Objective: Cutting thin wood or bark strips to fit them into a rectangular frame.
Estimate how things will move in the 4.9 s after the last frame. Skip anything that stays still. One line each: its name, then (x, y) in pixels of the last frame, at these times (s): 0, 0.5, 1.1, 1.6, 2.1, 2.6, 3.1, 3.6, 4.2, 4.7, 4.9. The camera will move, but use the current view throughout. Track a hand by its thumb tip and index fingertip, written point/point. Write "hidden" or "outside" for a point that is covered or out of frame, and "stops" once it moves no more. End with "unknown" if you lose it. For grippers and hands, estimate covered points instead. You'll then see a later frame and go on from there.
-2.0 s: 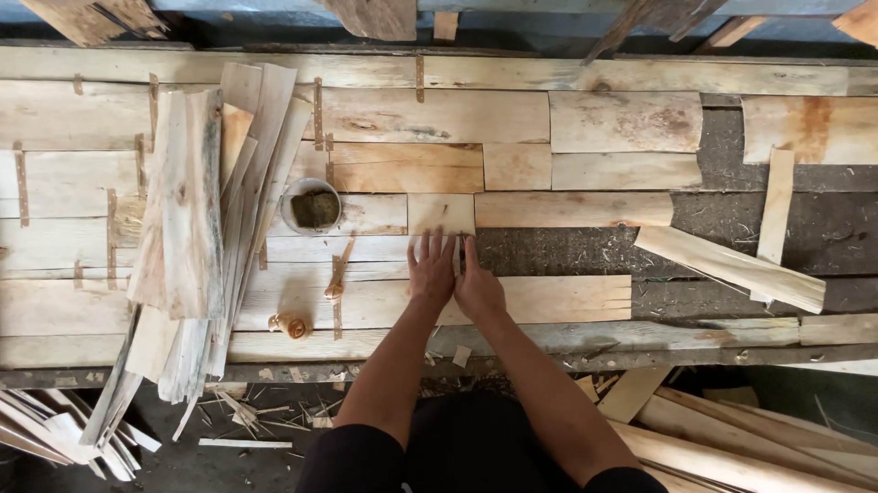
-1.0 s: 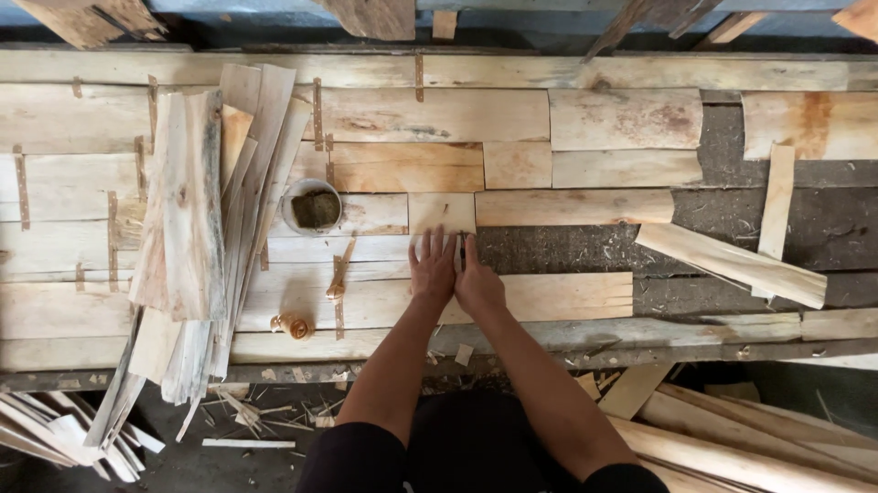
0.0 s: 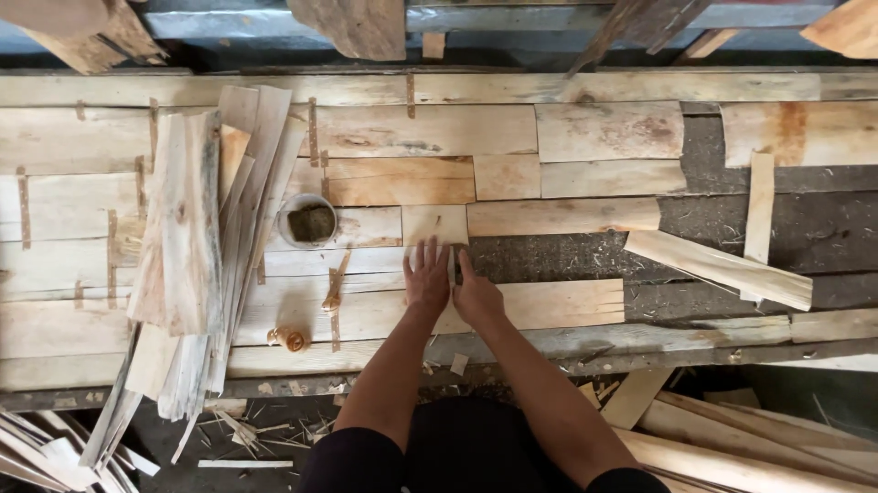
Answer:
red utility knife: (458, 266) (501, 218) (490, 210) (492, 214) (497, 215) (504, 232) (486, 240) stops
left hand: (445, 278)/(444, 243) (439, 276)/(442, 241) (452, 267)/(444, 238) (469, 251)/(469, 228) (460, 240)/(476, 222) (461, 237)/(475, 229) stops
right hand: (455, 289)/(466, 250) (498, 224)/(505, 216) (484, 217)/(498, 204) (484, 221)/(501, 203) (488, 223)/(506, 211) (514, 232)/(513, 247) (489, 243)/(486, 241) stops

